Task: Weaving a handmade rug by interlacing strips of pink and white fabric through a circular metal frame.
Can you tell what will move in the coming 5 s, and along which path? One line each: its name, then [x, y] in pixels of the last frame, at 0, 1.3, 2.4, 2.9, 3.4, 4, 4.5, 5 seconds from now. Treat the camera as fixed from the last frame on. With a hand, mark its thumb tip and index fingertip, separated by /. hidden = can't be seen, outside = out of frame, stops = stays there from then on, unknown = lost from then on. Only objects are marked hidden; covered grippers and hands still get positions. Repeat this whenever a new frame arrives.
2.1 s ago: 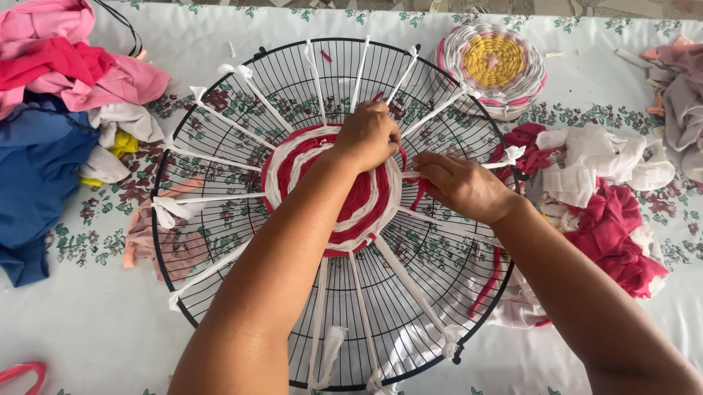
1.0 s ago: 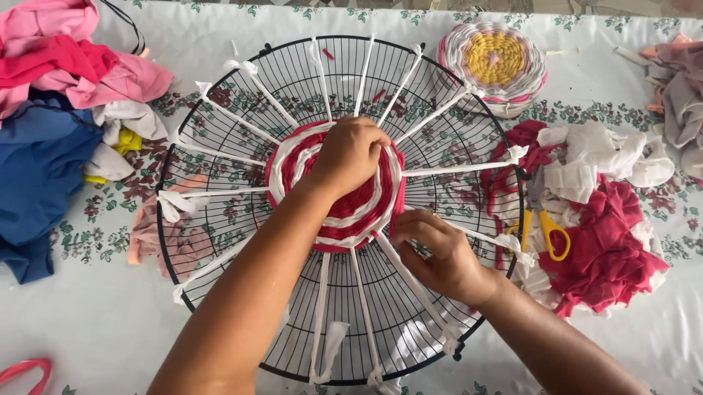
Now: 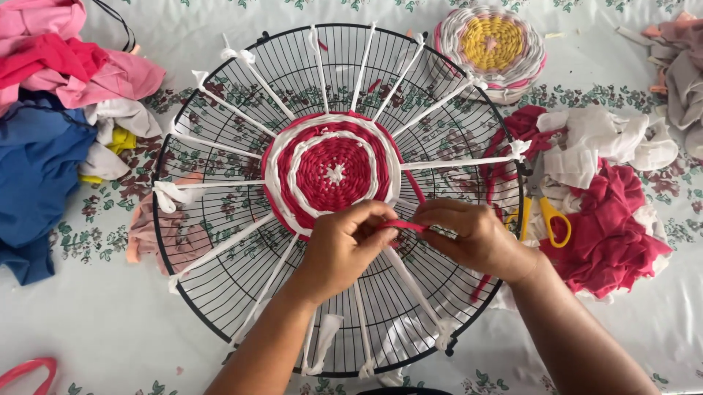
pink fabric strip: [404, 225] [382, 246] [343, 250] [337, 232] [306, 223] [286, 235] [313, 236] [305, 235]
left hand: [392, 233]/[397, 219] [385, 259]/[372, 243] [360, 257]/[363, 232] [318, 235]/[335, 211] [280, 222]/[289, 213] [305, 239]/[307, 225] [303, 248]/[307, 254] [302, 240]/[305, 253]
right hand: [422, 236]/[417, 225] [387, 246]/[383, 245] [412, 190]/[410, 188] [405, 190]/[409, 179] [407, 190]/[411, 178] [329, 229]/[324, 224] [363, 252]/[348, 247] [329, 244]/[332, 248]

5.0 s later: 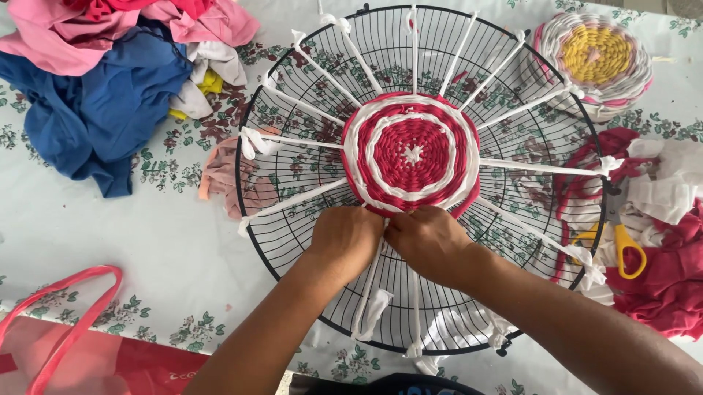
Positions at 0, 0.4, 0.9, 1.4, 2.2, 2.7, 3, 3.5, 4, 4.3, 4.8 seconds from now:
pink fabric strip: [387, 216] [384, 217] [384, 215] [402, 226] [415, 225] [415, 225] [415, 225] [408, 210] [405, 208] [399, 205] [407, 212]
left hand: [364, 221]/[362, 234] [370, 226]/[370, 238] [359, 216]/[361, 229] [370, 224]/[374, 228] [367, 227]/[368, 228] [377, 206]/[373, 210] [391, 223]/[398, 225] [401, 223]/[399, 206] [402, 221]/[400, 213] [416, 216]/[405, 214] [402, 217]/[396, 195]
right hand: [390, 230]/[392, 235] [388, 232]/[390, 230] [392, 227]/[387, 220] [406, 256]/[408, 242] [418, 253]/[414, 238] [465, 249]/[454, 238] [453, 235]/[455, 231] [408, 221]/[418, 202] [410, 214]/[410, 191] [406, 216]/[407, 181] [416, 212]/[415, 173]

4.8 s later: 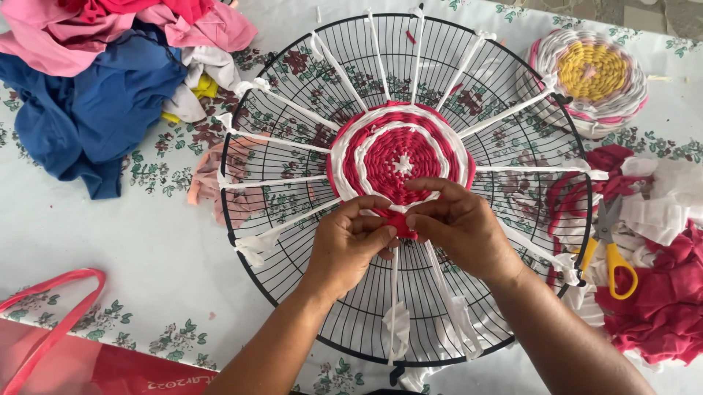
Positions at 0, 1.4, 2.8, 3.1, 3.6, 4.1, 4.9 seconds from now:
pink fabric strip: [399, 225] [389, 226] [417, 231] [429, 239] [429, 269] [427, 255] [429, 247]
left hand: [394, 229]/[389, 206] [388, 231]/[371, 206] [405, 235]/[389, 191] [405, 219]/[429, 251] [422, 259]/[422, 256] [418, 258]/[400, 227] [419, 257]/[399, 220]
right hand: [408, 225]/[408, 185] [402, 241]/[394, 216] [418, 241]/[413, 229] [424, 248]/[424, 240] [437, 278]/[435, 272] [436, 266]/[435, 265] [438, 259]/[431, 256]

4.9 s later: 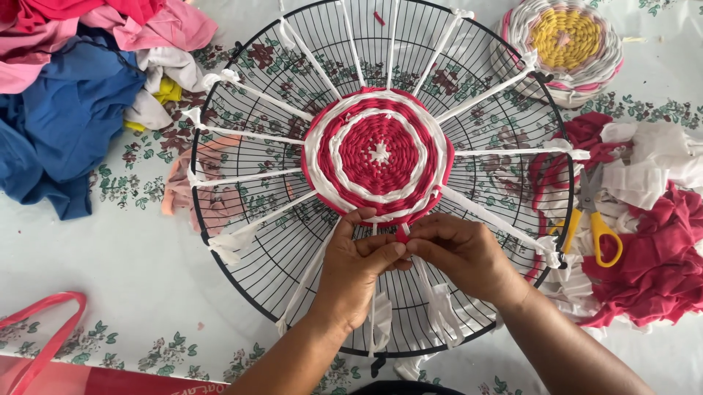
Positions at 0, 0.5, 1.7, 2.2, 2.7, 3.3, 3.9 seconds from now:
pink fabric strip: [402, 238] [404, 240] [408, 245] [401, 236] [389, 225] [392, 228] [393, 233]
yellow-handled scissors: [590, 214] [590, 214] [587, 228] [481, 207] [435, 267] [433, 274] [423, 269]
left hand: [397, 248]/[375, 212] [395, 250]/[376, 217] [403, 252]/[404, 238] [394, 238]/[380, 214] [375, 228]/[354, 205] [382, 235]/[360, 219] [384, 243]/[359, 224]
right hand: [415, 248]/[409, 246] [414, 251]/[413, 253] [591, 248]/[602, 221] [486, 237]/[507, 198] [444, 298]/[429, 271] [445, 305]/[429, 280] [429, 300]/[424, 281]

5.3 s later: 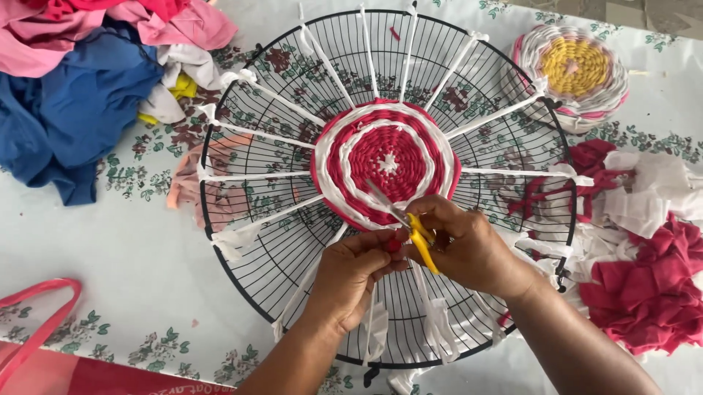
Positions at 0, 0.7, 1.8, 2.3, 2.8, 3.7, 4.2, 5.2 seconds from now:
pink fabric strip: [393, 244] [389, 233] [402, 237] [382, 233] [366, 235] [385, 240] [390, 241] [380, 234]
yellow-handled scissors: [411, 223] [415, 201] [422, 217] [507, 226] [600, 221] [579, 228] [568, 232] [568, 232]
long pink fabric strip: hidden hidden hidden [538, 194] [538, 194] [539, 198] [576, 173] [511, 220]
left hand: [386, 258]/[395, 236] [386, 239]/[391, 235] [398, 252]/[402, 252] [376, 239]/[384, 238] [359, 242]/[363, 237] [372, 244]/[380, 242] [384, 250]/[392, 244] [386, 239]/[378, 234]
right hand: [408, 253]/[409, 215] [403, 239]/[401, 204] [418, 246]/[416, 212] [524, 247]/[518, 217] [611, 232]/[626, 218] [543, 212]/[539, 194] [621, 182]/[622, 177] [398, 235]/[393, 233]

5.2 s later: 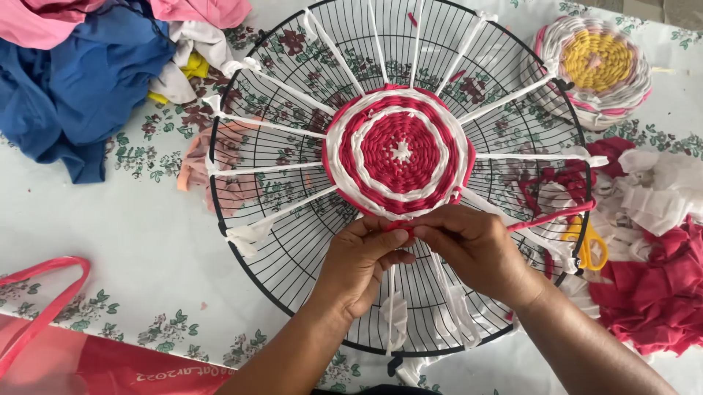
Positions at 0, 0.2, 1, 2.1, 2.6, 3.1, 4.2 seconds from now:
pink fabric strip: [398, 228] [396, 227] [401, 229] [399, 251] [403, 248] [401, 245] [410, 240]
left hand: [403, 233]/[394, 229] [396, 229]/[388, 227] [402, 237]/[393, 235] [411, 270]/[395, 259] [409, 261]/[396, 259] [402, 257]/[391, 255] [409, 265]/[395, 260]
right hand: [418, 231]/[411, 228] [417, 237]/[413, 229] [410, 255]/[404, 251] [410, 255]/[404, 249] [411, 255]/[401, 248] [415, 268]/[416, 261] [418, 270]/[422, 263]

